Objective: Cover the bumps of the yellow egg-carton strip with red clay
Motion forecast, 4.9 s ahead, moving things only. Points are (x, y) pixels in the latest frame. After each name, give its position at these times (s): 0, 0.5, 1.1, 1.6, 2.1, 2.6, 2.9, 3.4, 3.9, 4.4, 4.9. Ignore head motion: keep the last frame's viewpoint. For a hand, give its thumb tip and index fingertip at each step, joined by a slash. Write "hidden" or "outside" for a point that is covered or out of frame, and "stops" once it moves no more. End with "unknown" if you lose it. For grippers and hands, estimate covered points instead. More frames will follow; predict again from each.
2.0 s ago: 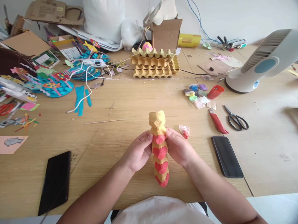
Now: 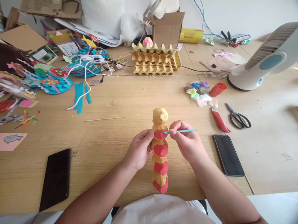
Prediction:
blue clay sculpting tool: (180, 131) (179, 133) (178, 139) (177, 141) (179, 143) (179, 139) (180, 139) (180, 137) (178, 135) (188, 129) (181, 138)
left hand: (155, 130)/(156, 138) (155, 132)/(158, 138) (155, 130)/(156, 137) (153, 131)/(155, 138) (153, 131)/(156, 138) (155, 133)/(157, 139) (154, 133)/(157, 140) (155, 133)/(155, 142) (152, 132)/(154, 139) (149, 131)/(151, 139) (153, 132)/(155, 138)
right hand: (168, 129)/(173, 135) (165, 130)/(171, 136) (163, 134)/(172, 140) (163, 138)/(169, 142) (165, 138)/(170, 143) (165, 135)/(173, 142) (165, 135)/(174, 141) (167, 134)/(174, 140) (170, 131)/(175, 138) (178, 118)/(171, 121) (165, 133)/(160, 138)

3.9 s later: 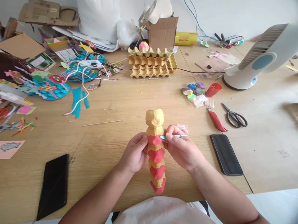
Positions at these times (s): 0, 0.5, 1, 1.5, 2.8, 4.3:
blue clay sculpting tool: (174, 136) (184, 129) (177, 139) (180, 139) (175, 139) (171, 141)
right hand: (166, 132)/(172, 140) (174, 120)/(167, 122) (161, 135)/(158, 139) (162, 138)/(160, 142) (163, 137)/(157, 138) (159, 138)/(157, 140)

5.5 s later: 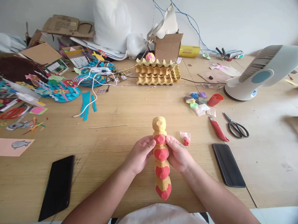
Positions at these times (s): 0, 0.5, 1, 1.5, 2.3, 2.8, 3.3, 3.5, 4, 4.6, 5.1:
yellow egg-carton strip with red clay: (161, 156) (157, 156) (158, 160) (159, 159) (157, 160) (156, 156) (154, 157) (159, 157) stops
left hand: (157, 139)/(162, 141) (156, 139)/(157, 137) (157, 140)/(157, 138) (158, 141)/(158, 141) (160, 145)/(156, 145) (157, 141)/(155, 144) (155, 140)/(154, 145) (158, 145)/(159, 145) (160, 148)/(158, 145) stops
right hand: (166, 136)/(163, 141) (161, 140)/(160, 141) (162, 141)/(162, 145) (160, 144)/(162, 144) (158, 146)/(160, 148) (160, 145)/(160, 150) (160, 143)/(161, 151) (164, 139)/(164, 147) (165, 141)/(164, 150) (166, 141)/(163, 147) (167, 140)/(165, 148)

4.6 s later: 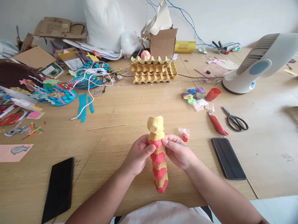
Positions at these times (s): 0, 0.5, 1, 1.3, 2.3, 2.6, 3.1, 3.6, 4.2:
left hand: (155, 145)/(156, 144) (156, 147)/(156, 144) (157, 146)/(156, 144) (156, 145)/(154, 145) (152, 138)/(154, 145) (152, 135)/(154, 144) (153, 139)/(154, 143) (158, 143)/(155, 145) (154, 140)/(158, 144)

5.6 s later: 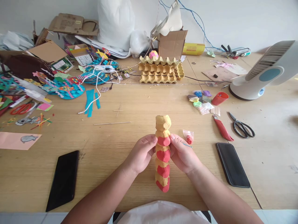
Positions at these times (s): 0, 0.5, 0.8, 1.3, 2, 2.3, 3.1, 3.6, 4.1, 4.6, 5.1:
yellow egg-carton strip with red clay: (163, 154) (164, 158) (164, 156) (163, 157) (162, 159) (167, 160) (163, 157) (163, 154) (164, 157) (165, 157) (166, 159)
left hand: (158, 136)/(162, 142) (160, 137)/(164, 138) (162, 140)/(160, 140) (162, 141)/(160, 142) (161, 139)/(159, 142) (156, 136)/(163, 142) (158, 138)/(163, 142) (158, 137)/(164, 142) (156, 135)/(162, 143) (161, 141)/(163, 142) (161, 144)/(164, 142)
right hand: (170, 134)/(167, 142) (168, 136)/(167, 141) (165, 138)/(163, 141) (161, 144)/(163, 142) (163, 143)/(167, 144) (164, 140)/(167, 142) (168, 139)/(167, 144) (169, 137)/(168, 143) (170, 135)/(167, 141) stops

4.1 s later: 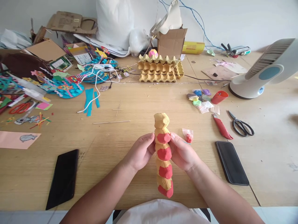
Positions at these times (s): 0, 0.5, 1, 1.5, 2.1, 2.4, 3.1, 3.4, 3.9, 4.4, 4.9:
yellow egg-carton strip with red clay: (164, 155) (165, 155) (166, 157) (158, 157) (158, 160) (156, 162) (159, 163) stops
blue clay sculpting tool: hidden hidden hidden (188, 139) (186, 144) (182, 149) (180, 149) (180, 149) (180, 150) stops
left hand: (156, 134)/(162, 141) (161, 139)/(162, 141) (161, 143)/(164, 141) (151, 128)/(154, 132) (154, 128)/(159, 135) (156, 128)/(162, 136) (155, 129)/(159, 136) stops
right hand: (170, 133)/(167, 140) (170, 131)/(166, 138) (171, 131)/(166, 140) (174, 131)/(175, 128) (174, 142)/(173, 141) (168, 149)/(169, 150) (165, 146)/(168, 150) (165, 144)/(169, 149) (164, 146)/(168, 150) stops

